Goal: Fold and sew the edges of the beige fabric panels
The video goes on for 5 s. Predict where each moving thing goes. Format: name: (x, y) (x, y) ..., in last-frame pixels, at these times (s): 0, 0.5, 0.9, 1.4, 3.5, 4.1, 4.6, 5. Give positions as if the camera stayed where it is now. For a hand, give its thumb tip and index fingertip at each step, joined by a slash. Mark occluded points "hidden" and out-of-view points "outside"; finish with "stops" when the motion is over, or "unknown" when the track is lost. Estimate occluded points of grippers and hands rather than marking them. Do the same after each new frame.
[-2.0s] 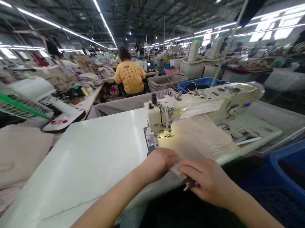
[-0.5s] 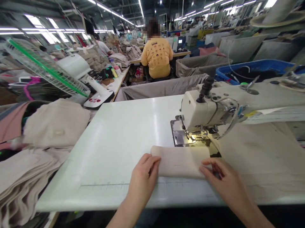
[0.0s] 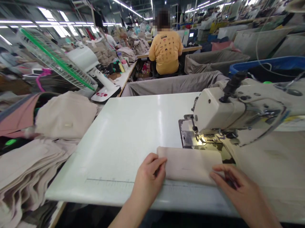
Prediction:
beige fabric panel: (189, 165) (188, 165) (188, 165) (186, 163) (188, 139) (189, 138) (188, 132) (186, 118)
small dark thread snips: (231, 181) (229, 179) (228, 178) (232, 176) (203, 168) (202, 164) (203, 165) (203, 155)
left hand: (162, 164)/(169, 160) (161, 162)/(168, 159) (162, 162)/(168, 159) (164, 159)/(167, 159) (192, 132)/(194, 125) (191, 130)/(191, 124) (198, 159)/(203, 156) (194, 143)/(198, 143)
right hand: (213, 173)/(214, 173) (212, 172)/(213, 171) (211, 171)/(213, 171) (215, 166)/(212, 168) (199, 165)/(200, 159) (200, 162)/(200, 159) (203, 164)/(198, 151) (204, 155)/(196, 145)

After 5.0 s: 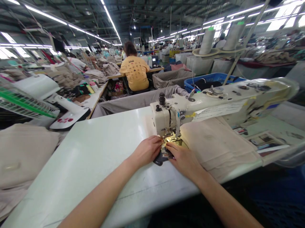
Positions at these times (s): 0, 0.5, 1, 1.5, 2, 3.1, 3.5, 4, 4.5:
beige fabric panel: (152, 128) (152, 128) (143, 140) (144, 158) (141, 143) (138, 147) (153, 169) (150, 159) (143, 156)
small dark thread snips: (170, 155) (170, 156) (173, 157) (174, 168) (170, 152) (176, 156) (185, 155) (177, 169) (174, 164)
left hand: (161, 147)/(165, 146) (160, 148)/(166, 143) (164, 158)/(164, 150) (168, 171)/(171, 162) (164, 152)/(165, 150) (161, 153)/(163, 145) (145, 152)/(145, 151) (137, 153)/(134, 153) (165, 156)/(168, 149)
right hand: (171, 155)/(164, 148) (171, 156)/(164, 148) (172, 158)/(167, 151) (177, 168)/(169, 160) (170, 152)/(167, 148) (177, 157)/(172, 152) (182, 155)/(177, 148) (182, 169)/(169, 165) (182, 165)/(169, 158)

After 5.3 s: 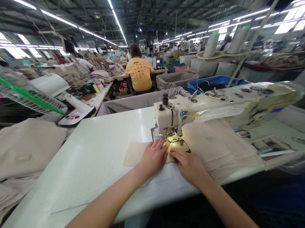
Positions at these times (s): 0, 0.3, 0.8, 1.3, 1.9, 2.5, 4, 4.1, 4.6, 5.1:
beige fabric panel: (145, 153) (145, 152) (144, 142) (143, 138) (166, 170) (165, 163) (153, 152) (151, 153) (141, 104) hidden
beige fabric panel: (215, 142) (215, 142) (215, 142) (215, 142) (215, 142) (215, 142) (215, 142) (215, 142) (215, 141) (210, 145)
small dark thread snips: (175, 161) (174, 165) (171, 153) (173, 156) (173, 163) (173, 160) (179, 164) (179, 164) (210, 164) (201, 174)
left hand: (166, 152)/(169, 146) (166, 160)/(169, 154) (166, 151)/(166, 150) (164, 146)/(167, 142) (164, 165)/(166, 164) (165, 160)/(166, 158) (159, 169)/(160, 154) (159, 175)/(161, 161) (151, 144)/(155, 137) (171, 162)/(178, 151)
right hand: (181, 161)/(169, 155) (182, 165)/(169, 156) (176, 153)/(167, 148) (178, 156)/(168, 149) (177, 164)/(169, 158) (177, 161)/(169, 156) (181, 165)/(175, 159) (181, 166)/(174, 161) (207, 162)/(200, 158) (202, 170)/(194, 170)

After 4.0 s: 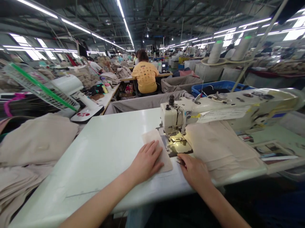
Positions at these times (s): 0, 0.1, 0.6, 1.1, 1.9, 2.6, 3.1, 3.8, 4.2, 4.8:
beige fabric panel: (157, 149) (155, 150) (148, 104) hidden hidden hidden hidden hidden hidden hidden
beige fabric panel: (218, 144) (218, 144) (217, 141) (211, 145) (164, 155) (164, 160) (164, 162) stops
small dark thread snips: (181, 162) (181, 162) (212, 162) (203, 171) (191, 153) (190, 164) (192, 167) (195, 169) stops
left hand: (163, 165)/(164, 151) (163, 170)/(165, 158) (156, 142)/(159, 136) (174, 158)/(181, 149) (149, 158)/(150, 161) (142, 162)/(139, 153) (142, 162)/(139, 151) (142, 162)/(142, 162) (142, 161)/(143, 161) (142, 160)/(145, 161)
right hand: (183, 163)/(177, 158) (184, 164)/(177, 159) (208, 161)/(202, 157) (203, 167)/(196, 167) (181, 155)/(185, 154) (180, 162)/(183, 163) (181, 164)/(185, 165) stops

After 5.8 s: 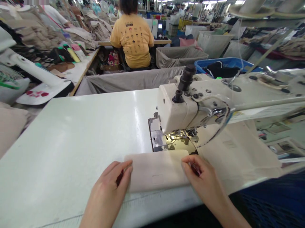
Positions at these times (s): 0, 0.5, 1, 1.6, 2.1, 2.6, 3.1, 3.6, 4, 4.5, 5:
beige fabric panel: (157, 171) (156, 170) (156, 171) (157, 145) (157, 141) (157, 139) (155, 133) (152, 120) (152, 120) (151, 118) (139, 165)
small dark thread snips: (195, 169) (194, 168) (188, 171) (177, 173) (174, 166) (173, 161) (171, 159) (172, 152) (173, 156) (172, 156) (181, 168)
left hand: (131, 166)/(133, 166) (131, 167)/(133, 166) (131, 169)/(133, 164) (161, 139)/(158, 126) (161, 134)/(164, 124) (161, 132)/(163, 123) (167, 162)/(171, 159) (164, 147)/(168, 145) (163, 147)/(169, 141) (162, 146)/(168, 140) (172, 178)/(177, 165)
right hand: (185, 162)/(183, 165) (184, 162)/(182, 165) (189, 167)/(183, 165) (177, 170)/(172, 165) (175, 166)/(171, 162) (174, 163)/(171, 161) (176, 161)/(171, 155) (174, 155)/(169, 147) (175, 158)/(170, 150) (176, 158)/(170, 149) (183, 168)/(173, 161)

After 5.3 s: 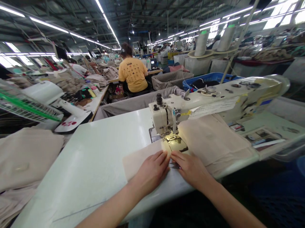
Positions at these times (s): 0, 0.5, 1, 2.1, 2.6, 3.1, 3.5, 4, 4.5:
beige fabric panel: (144, 159) (142, 143) (141, 141) (142, 158) (149, 155) (143, 161) (143, 155) (143, 153) (143, 152)
small dark thread snips: (174, 165) (169, 151) (171, 155) (177, 158) (177, 163) (175, 173) (173, 164) stops
left hand: (168, 168)/(172, 158) (163, 150)/(165, 146) (161, 147)/(164, 141) (151, 157)/(161, 155) (136, 153)/(132, 155) (164, 164)/(169, 154) (165, 156)/(167, 147) (165, 155)/(167, 145) (166, 158)/(168, 152)
right hand: (180, 165)/(171, 160) (172, 150)/(165, 148) (175, 156)/(167, 150) (179, 157)/(173, 152) (180, 164)/(168, 159) (183, 171)/(169, 166) (180, 162)/(168, 160) (180, 162)/(169, 160) (179, 161)/(167, 157)

